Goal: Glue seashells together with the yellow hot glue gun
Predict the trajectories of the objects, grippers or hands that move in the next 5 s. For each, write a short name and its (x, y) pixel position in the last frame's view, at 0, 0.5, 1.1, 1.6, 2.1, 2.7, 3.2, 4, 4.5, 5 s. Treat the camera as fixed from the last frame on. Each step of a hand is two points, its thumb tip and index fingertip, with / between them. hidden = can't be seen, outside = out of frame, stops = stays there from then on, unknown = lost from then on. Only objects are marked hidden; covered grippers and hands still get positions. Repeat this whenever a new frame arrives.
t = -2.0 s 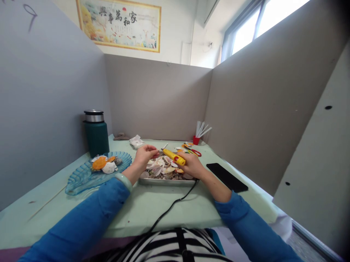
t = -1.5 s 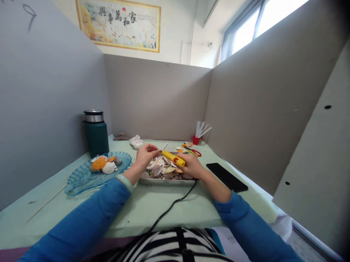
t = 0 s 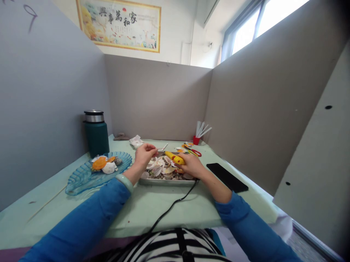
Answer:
yellow hot glue gun: (176, 158) (177, 156) (173, 161) (172, 161) stops
small grayish seashell: (158, 150) (158, 150) (158, 150) (160, 151) (162, 153) (164, 153) stops
left hand: (159, 149)/(154, 148) (159, 149)/(154, 148) (159, 149)/(155, 149) (161, 151)/(156, 150) (165, 153)/(160, 152) (165, 153)/(162, 152) (164, 155)/(164, 154) (168, 159)/(167, 151) (170, 157)/(168, 152) (168, 157)/(166, 154)
right hand: (176, 165)/(176, 160) (179, 162)/(179, 154) (178, 172)/(176, 172) (178, 174)/(176, 174) (174, 149)/(175, 150) (171, 154)/(171, 155) (170, 155)/(171, 156) (170, 153)/(172, 154) (171, 153)/(171, 153) (170, 155)/(170, 151)

